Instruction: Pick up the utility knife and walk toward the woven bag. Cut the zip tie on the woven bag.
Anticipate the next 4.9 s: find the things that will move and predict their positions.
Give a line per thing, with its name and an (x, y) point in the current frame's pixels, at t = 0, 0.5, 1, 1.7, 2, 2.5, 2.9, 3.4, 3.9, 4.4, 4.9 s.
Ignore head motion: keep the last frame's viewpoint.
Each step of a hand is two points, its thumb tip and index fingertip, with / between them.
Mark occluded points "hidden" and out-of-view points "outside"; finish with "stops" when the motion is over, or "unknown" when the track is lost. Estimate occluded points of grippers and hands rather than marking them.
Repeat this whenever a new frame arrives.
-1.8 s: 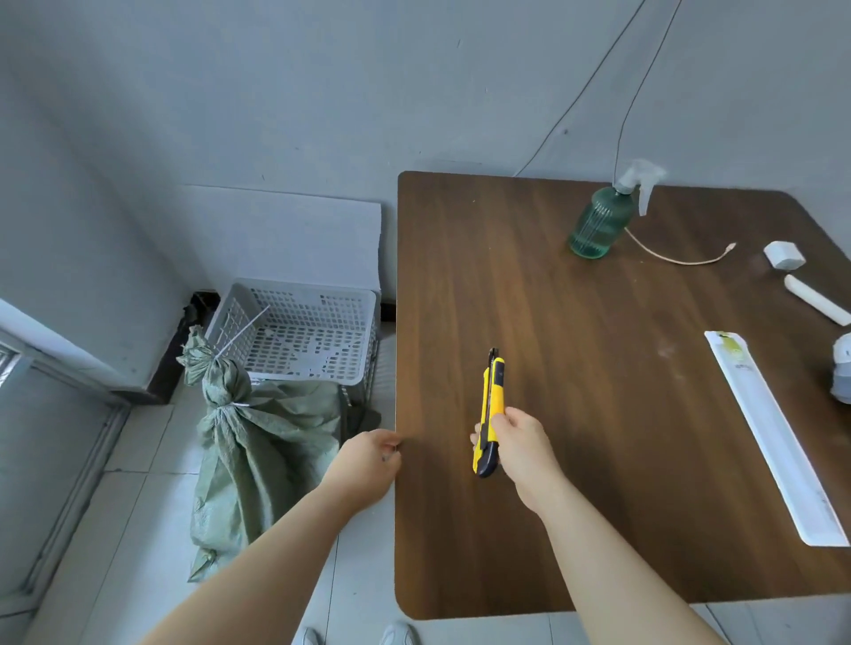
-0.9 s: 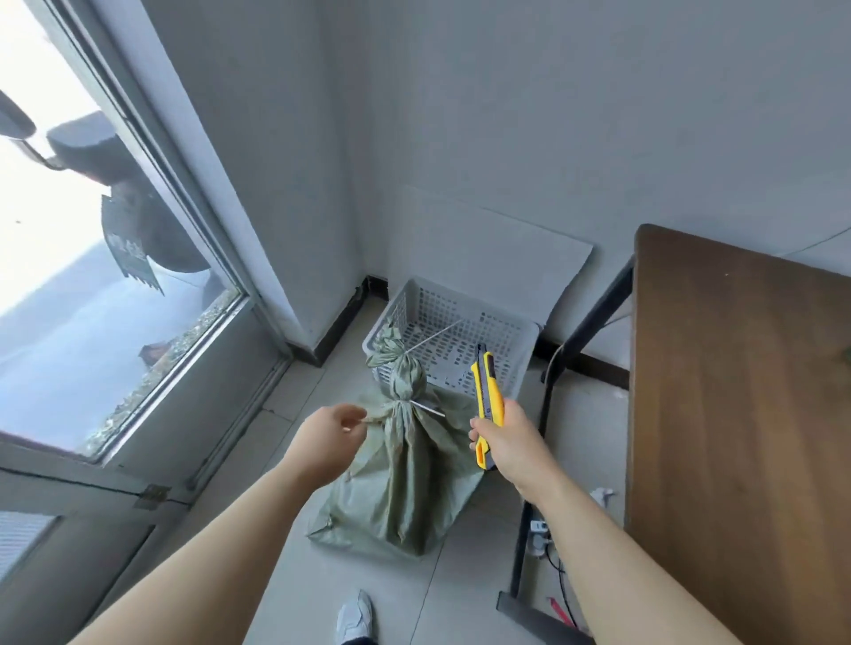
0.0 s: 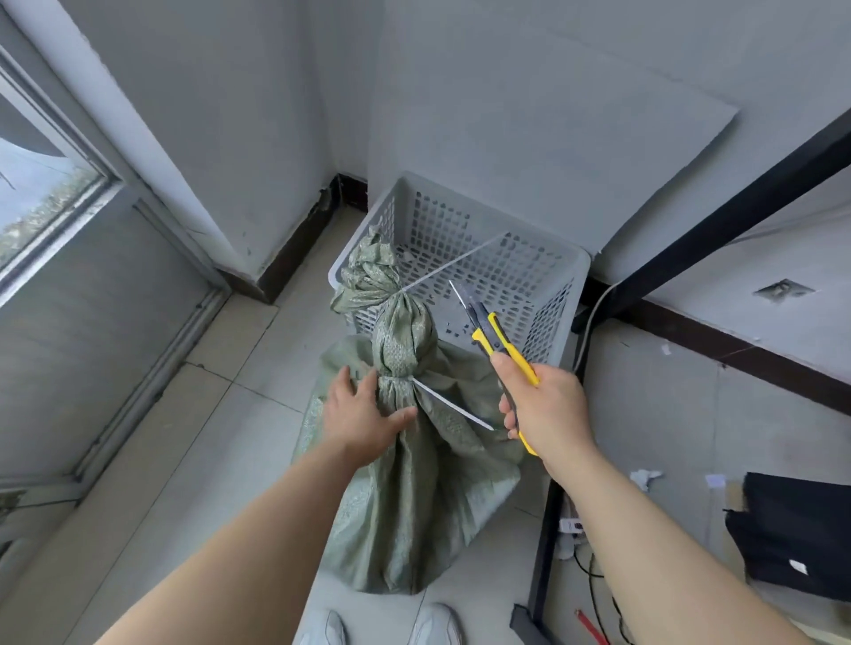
yellow and black utility knife: (505, 362) (543, 346) (508, 365) (473, 407) (479, 409) (478, 400) (474, 404) (461, 359) (501, 346) (495, 290) (497, 292)
white zip tie: (439, 398) (444, 347) (440, 343) (440, 360) (443, 347) (450, 344) (452, 349) (458, 363) (465, 379) hidden hidden
white zip tie: (440, 269) (414, 312) hidden hidden hidden hidden hidden hidden (421, 305) (417, 281) (409, 284)
left hand: (415, 405)/(369, 365) (404, 385)/(373, 359) (390, 380)/(378, 352) (390, 394)/(377, 364) (398, 386)/(377, 368) (406, 386)/(388, 382) (401, 385)/(386, 384) (440, 422)/(438, 418) (416, 377)/(400, 377) (420, 322)/(357, 352) (364, 330)/(362, 308)
right hand: (496, 353)/(501, 393) (564, 333)/(535, 357) (519, 377)/(502, 375) (478, 418)/(477, 385) (483, 426)/(486, 391) (481, 411)/(485, 373) (475, 415)/(483, 388) (451, 369)/(468, 362) (495, 357)/(515, 377) (489, 301)/(506, 325) (491, 296)/(505, 319)

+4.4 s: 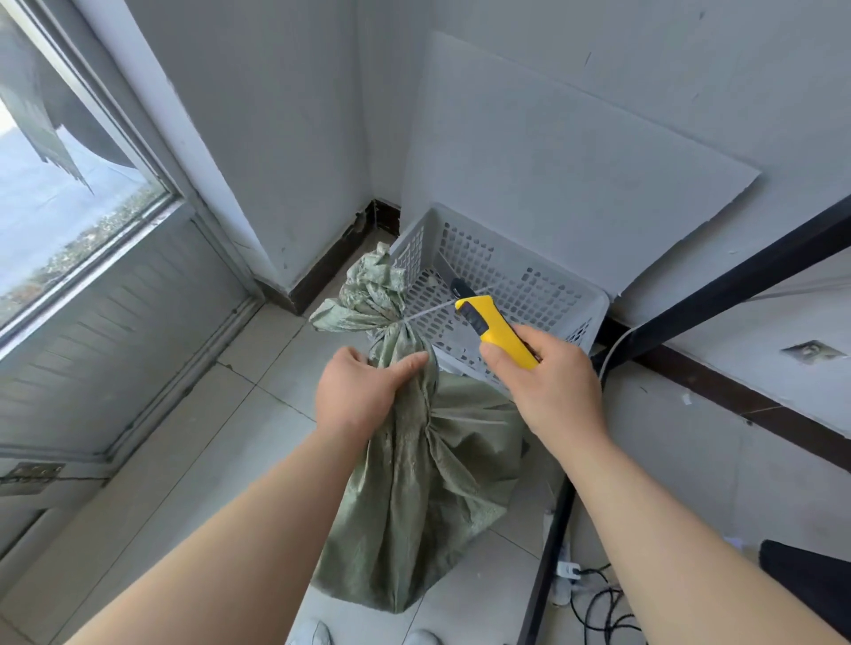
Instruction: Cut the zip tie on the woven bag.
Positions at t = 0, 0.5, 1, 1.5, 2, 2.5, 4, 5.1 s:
yellow and black utility knife: (495, 328) (496, 331) (487, 364) (477, 362) (456, 380) (452, 393) (460, 382) (459, 389)
green woven bag: (415, 472) (408, 467) (411, 480) (400, 488) (387, 496) (385, 495) (394, 485) (399, 481)
white zip tie: (428, 311) (420, 313) (421, 338) (405, 395) (389, 451) (373, 466) hidden (373, 455)
left hand: (425, 350)/(366, 372) (374, 352)/(374, 332) (401, 328)/(369, 354) (387, 335)/(387, 334) (377, 369)/(353, 319) (377, 379)/(353, 328) (388, 328)/(370, 328) (372, 335)/(388, 317)
right hand: (488, 339)/(503, 362) (490, 334)/(503, 356) (480, 373)/(502, 391) (471, 372)/(498, 402) (450, 392)/(465, 397) (454, 402)/(454, 379) (452, 391)/(468, 358) (451, 403)/(467, 371)

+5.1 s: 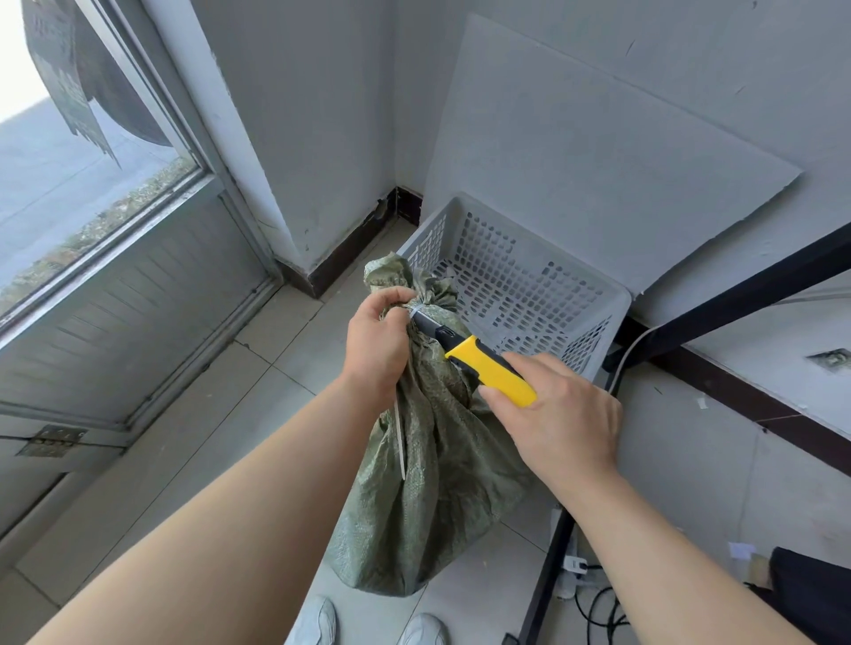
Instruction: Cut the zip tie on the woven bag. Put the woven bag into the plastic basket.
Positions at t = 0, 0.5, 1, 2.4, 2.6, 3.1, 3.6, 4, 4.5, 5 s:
yellow and black utility knife: (489, 371) (506, 372) (485, 360) (462, 309) (456, 326) (420, 299) (389, 284) (386, 280) (442, 314) (506, 354)
green woven bag: (425, 459) (429, 466) (426, 468) (409, 466) (397, 454) (365, 445) (334, 433) (330, 419) (365, 409) (410, 405)
white zip tie: (400, 432) (401, 416) (390, 397) (394, 436) (365, 368) hidden hidden hidden hidden hidden
left hand: (404, 314)/(421, 296) (429, 325)/(431, 315) (416, 326)/(418, 336) (384, 340)/(376, 329) (364, 312)/(352, 303) (329, 319)/(303, 273) (221, 307)/(232, 315) (268, 341)/(238, 326) (341, 324)/(342, 327) (389, 313)/(394, 320)
right hand: (482, 384)/(498, 354) (498, 381)/(511, 351) (470, 367)/(485, 344) (456, 321)/(482, 338) (447, 334)/(466, 359) (362, 319)/(399, 310) (347, 311)/(372, 307) (350, 298)/(374, 301) (420, 300)/(423, 316) (494, 347)/(491, 352)

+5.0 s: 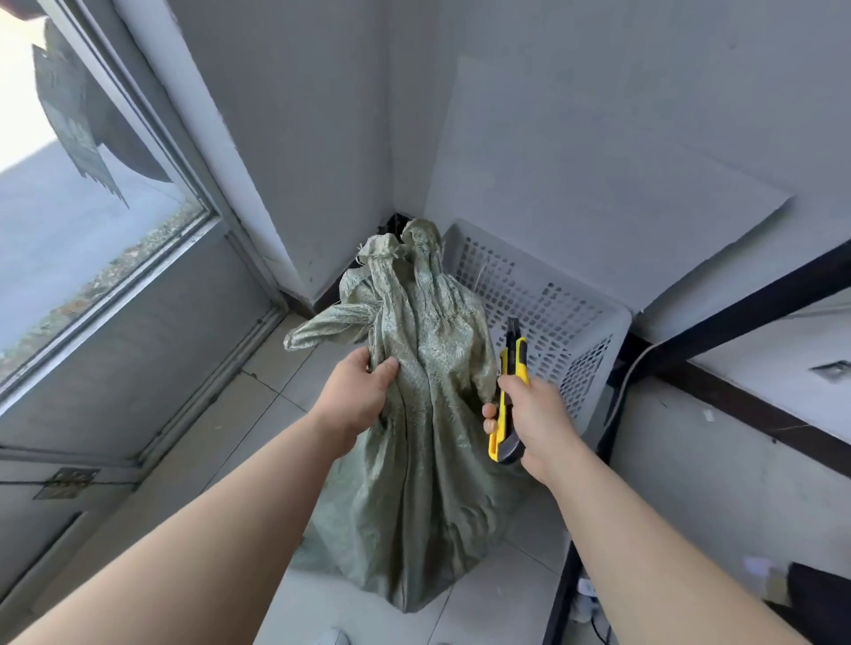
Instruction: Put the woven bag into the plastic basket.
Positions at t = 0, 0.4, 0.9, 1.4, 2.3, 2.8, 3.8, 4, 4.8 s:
yellow and black utility knife: (511, 391) (551, 392) (577, 395) (556, 369) (519, 477) (523, 479) (622, 352) (640, 331) (631, 308)
green woven bag: (419, 446) (444, 436) (429, 409) (443, 385) (420, 407) (425, 419) (478, 380) (480, 374) (474, 348)
left hand: (395, 355)/(400, 361) (416, 341)/(418, 356) (414, 295)/(409, 316) (458, 304)/(441, 283) (374, 460)/(354, 437) (369, 436)/(363, 444) (432, 273)/(458, 276) (473, 250)/(476, 252) (491, 268)/(476, 218)
right hand: (498, 384)/(496, 390) (510, 403)/(528, 386) (547, 387)/(565, 390) (535, 357)/(545, 362) (482, 468)/(509, 474) (494, 469)/(511, 471) (600, 343)/(610, 340) (617, 321)/(627, 318) (611, 309)/(620, 301)

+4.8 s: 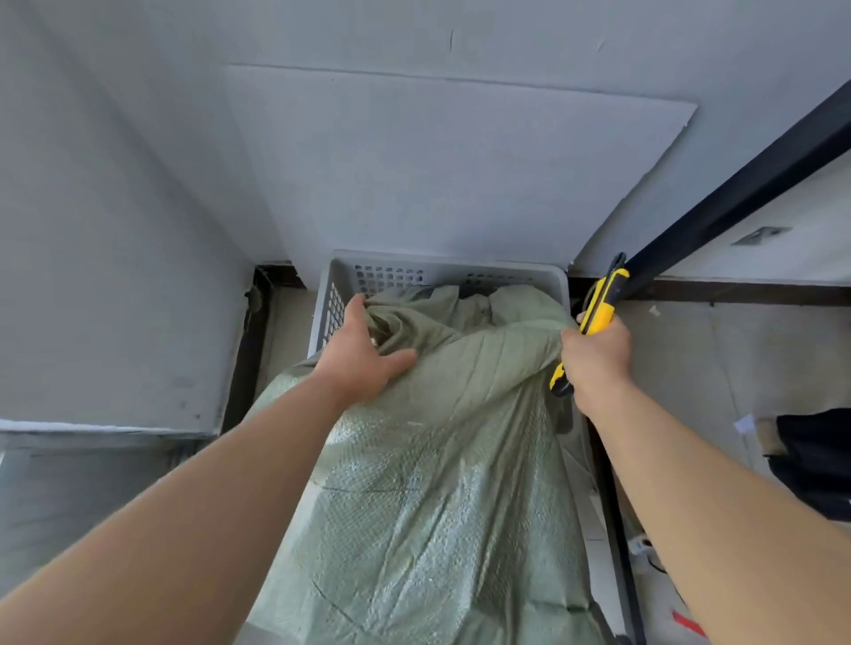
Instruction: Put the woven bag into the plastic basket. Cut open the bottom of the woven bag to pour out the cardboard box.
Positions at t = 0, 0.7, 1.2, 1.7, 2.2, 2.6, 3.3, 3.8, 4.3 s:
yellow and black utility knife: (593, 322) (576, 355) (542, 434) (590, 351) (591, 377) (579, 483) (638, 390) (602, 425) (567, 465)
green woven bag: (445, 465) (447, 478) (437, 498) (437, 477) (456, 479) (439, 466) (458, 438) (454, 447) (449, 444)
left hand: (415, 354)/(362, 289) (417, 349)/(402, 355) (408, 339)/(391, 351) (361, 439)/(300, 380) (340, 365)/(345, 382) (332, 339)/(341, 346) (384, 449)/(389, 377) (343, 383)/(341, 393) (332, 356)/(334, 364)
right hand: (570, 331)/(576, 317) (533, 367)/(550, 360) (503, 454)/(525, 451) (545, 358)/(566, 351) (549, 389)/(562, 380) (533, 522)/(561, 496) (607, 402)/(614, 396) (543, 451)/(578, 434) (542, 496)/(573, 483)

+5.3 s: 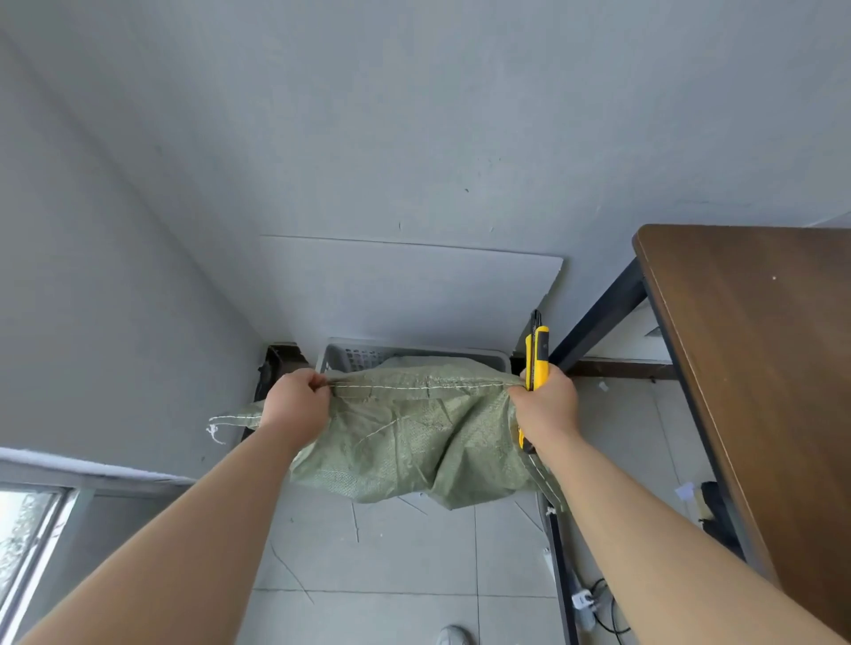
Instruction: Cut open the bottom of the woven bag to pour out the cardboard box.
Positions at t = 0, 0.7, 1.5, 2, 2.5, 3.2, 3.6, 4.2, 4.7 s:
yellow and black utility knife: (536, 372) (537, 289) (544, 291) (557, 249) (564, 208) (611, 112) (595, 158) (548, 85) (550, 78)
green woven bag: (412, 428) (398, 369) (379, 359) (400, 337) (395, 312) (389, 276) (402, 312) (374, 284) (356, 275)
left hand: (321, 385)/(329, 387) (293, 304)/(308, 302) (270, 292)/(288, 294) (271, 255)/(288, 260) (259, 221)/(282, 229) (231, 102)/(255, 109) (246, 157)/(269, 169) (127, 84)/(159, 92) (119, 39)/(158, 49)
right hand: (513, 383)/(517, 376) (513, 298)/(519, 287) (519, 304)/(522, 294) (528, 261)/(534, 250) (528, 219)/(536, 211) (557, 133)/(575, 120) (554, 178)/(565, 167) (502, 104)/(517, 94) (499, 103)/(514, 89)

